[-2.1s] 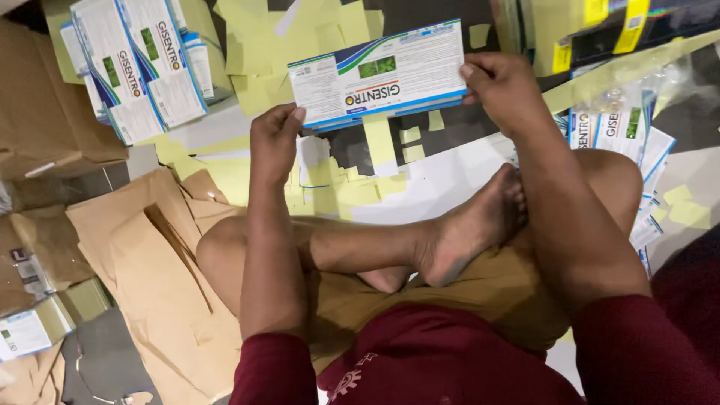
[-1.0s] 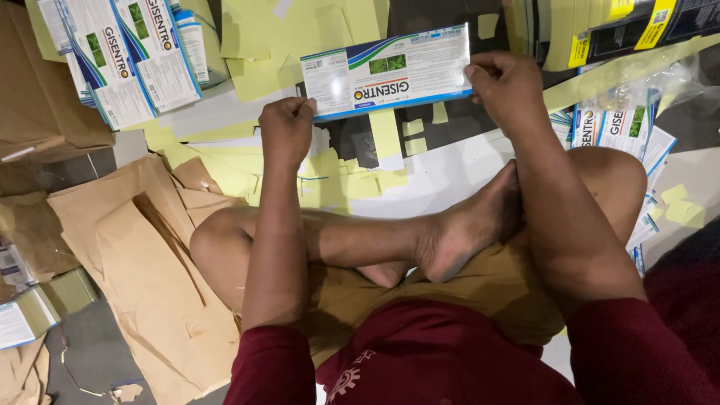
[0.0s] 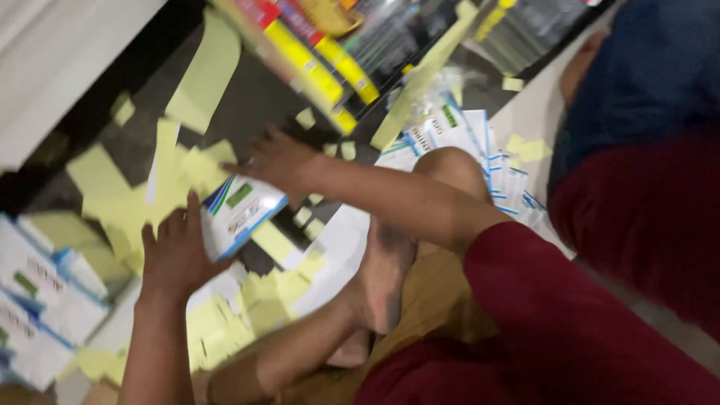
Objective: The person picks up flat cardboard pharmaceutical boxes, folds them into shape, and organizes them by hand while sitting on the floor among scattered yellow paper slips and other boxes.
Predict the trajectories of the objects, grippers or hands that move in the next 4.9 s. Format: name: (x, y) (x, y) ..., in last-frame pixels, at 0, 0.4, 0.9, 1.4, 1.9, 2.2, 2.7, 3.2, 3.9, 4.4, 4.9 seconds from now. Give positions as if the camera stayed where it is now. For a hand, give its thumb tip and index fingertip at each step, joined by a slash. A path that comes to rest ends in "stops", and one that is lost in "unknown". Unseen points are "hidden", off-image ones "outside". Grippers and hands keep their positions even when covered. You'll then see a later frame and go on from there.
yellow and white paper strip: (273, 242) (273, 242) (273, 242) (273, 242) (273, 242) (273, 242) (273, 242) (211, 176) (202, 173) (210, 195) (233, 205)
left hand: (233, 262)/(189, 195) (236, 259)/(193, 190) (232, 257)/(190, 187) (230, 258)/(187, 186) (218, 264)/(168, 198) (214, 258)/(159, 204) (210, 259)/(170, 223) stops
right hand: (291, 205)/(220, 161) (304, 203)/(223, 169) (310, 199)/(227, 164) (310, 200)/(226, 165) (280, 206)/(217, 177) (276, 206)/(197, 172) (239, 215)/(173, 156) (182, 187)/(165, 159) (176, 179)/(156, 151) (205, 208)/(194, 207) (223, 221)/(217, 222)

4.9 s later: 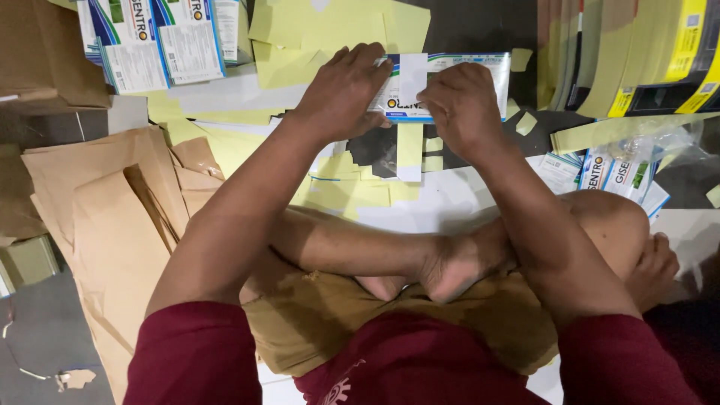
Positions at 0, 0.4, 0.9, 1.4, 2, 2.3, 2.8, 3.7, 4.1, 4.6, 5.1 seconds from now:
yellow and white paper strip: (412, 88) (412, 89) (408, 73) (415, 61) (425, 58) (425, 61) (427, 103) (407, 82) (406, 78) (409, 64) (407, 65)
left hand: (382, 128)/(388, 65) (382, 124)/(390, 62) (394, 124)/(411, 80) (404, 107)/(416, 84) (409, 105)/(422, 82) (407, 103)/(420, 81) (411, 103)/(424, 78) (384, 102)/(398, 88) (376, 94)/(388, 54) (377, 92)/(390, 55) (374, 94)/(389, 61)
right hand: (426, 103)/(424, 99) (427, 119)/(421, 101) (425, 114)/(420, 96) (438, 104)/(427, 83) (443, 106)/(435, 81) (435, 131)/(435, 103) (428, 173)/(430, 162) (411, 108)/(416, 99) (413, 70)/(424, 63) (415, 62)/(426, 61) (410, 60)/(421, 60)

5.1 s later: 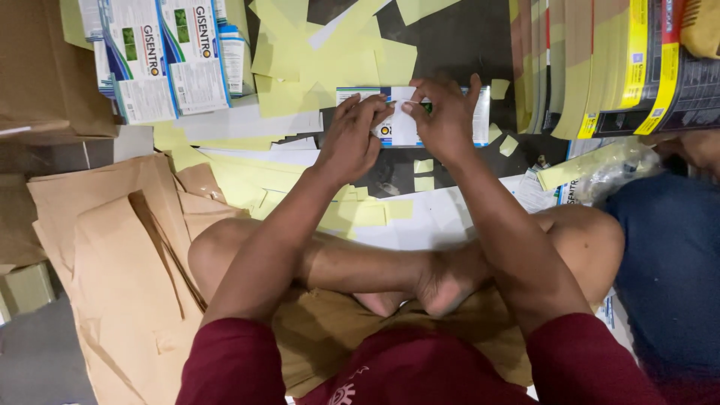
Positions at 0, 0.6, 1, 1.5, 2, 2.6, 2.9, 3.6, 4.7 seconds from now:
left hand: (372, 136)/(385, 107) (377, 150)/(396, 136) (378, 152)/(396, 139) (376, 153)/(391, 138) (268, 149)/(265, 149) (282, 159)/(281, 154) (301, 186)/(281, 158) (256, 167)/(256, 165) (341, 180)/(336, 160)
right hand: (404, 106)/(413, 106) (400, 109)/(417, 98) (395, 87)/(419, 79) (412, 89)/(445, 43) (483, 165)/(488, 161) (481, 150)/(484, 162) (474, 157)/(478, 166) (480, 160)/(481, 165) (461, 192)/(458, 190)

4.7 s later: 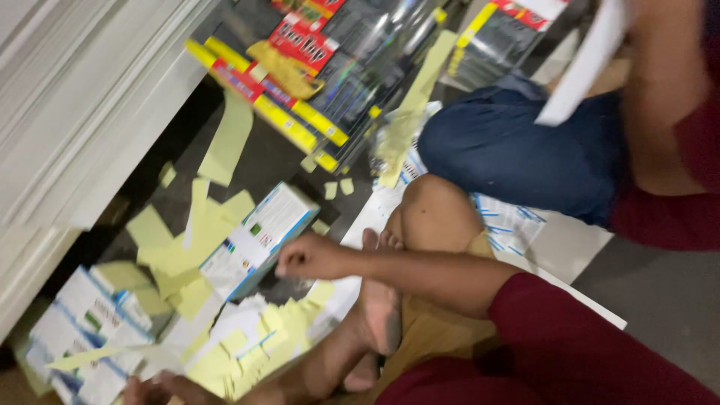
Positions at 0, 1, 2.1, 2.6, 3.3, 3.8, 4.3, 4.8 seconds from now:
yellow and white paper strip: (107, 356) (261, 256) (257, 251) (236, 259) (234, 276) (231, 280) (234, 283) (236, 277)
left hand: (202, 351)/(185, 345) (285, 309)/(287, 308) (291, 302)/(295, 303) (291, 299)/(297, 298) (291, 299)/(289, 295) (270, 301)/(269, 295) (273, 304)/(267, 301) (272, 302)/(278, 300)
right hand: (281, 274)/(285, 272) (283, 284)/(290, 281) (290, 286)/(292, 265) (294, 294)/(281, 277) (296, 279)/(294, 265) (279, 289)/(270, 272) (277, 292)/(269, 272) (279, 279)/(273, 260)

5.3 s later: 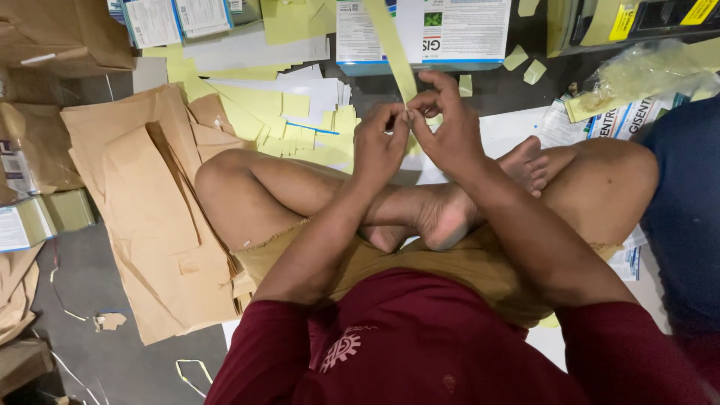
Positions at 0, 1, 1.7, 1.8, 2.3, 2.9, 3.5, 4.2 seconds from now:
yellow and white paper strip: (390, 45) (376, 50) (391, 59) (391, 59) (394, 44) (407, 30) (419, 28) (419, 28)
stack of Gisentro printed flats: (200, 16) (200, 16) (200, 16) (200, 16) (200, 16) (200, 16) (200, 16) outside
left hand: (406, 114)/(406, 110) (408, 119)/(409, 112) (405, 115)/(400, 112) (406, 116)/(401, 112) (400, 115)/(400, 112) (397, 97)/(398, 107) (361, 74)/(366, 109) (213, 2)/(224, 10)
right hand: (412, 114)/(426, 73) (419, 106)/(431, 84) (409, 112)/(423, 79) (411, 110)/(424, 78) (415, 107)/(414, 98) (439, 97)/(438, 95) (530, 57)/(531, 53) (529, 59)/(526, 57)

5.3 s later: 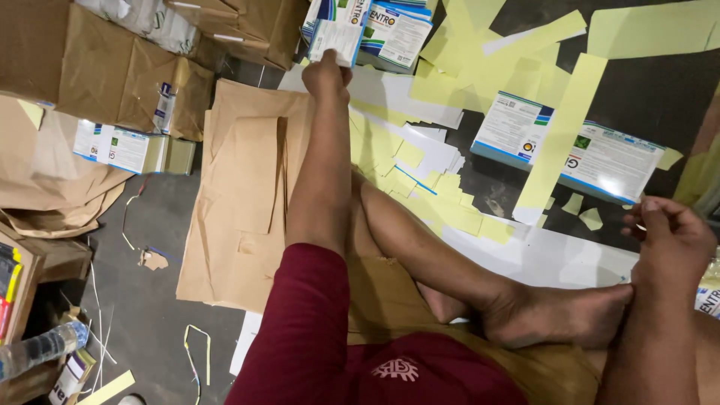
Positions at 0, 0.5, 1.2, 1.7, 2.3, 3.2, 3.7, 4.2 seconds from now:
stack of Gisentro printed flats: (341, 23) (334, 24) (304, 28) (532, 69) (656, 127) outside outside outside
left hand: (330, 48)/(334, 52) (331, 46)/(334, 52) (308, 23)/(307, 14) (394, 91)/(410, 72) (495, 127)/(494, 116) (525, 118)/(522, 62) (532, 114)/(544, 83) (521, 124)/(527, 108)
right hand: (648, 207)/(644, 206) (647, 208)/(641, 206) (654, 212)/(650, 212) (685, 182)/(653, 161) (661, 158)/(688, 132) (673, 161)/outside (681, 162)/outside (673, 166)/(706, 138)

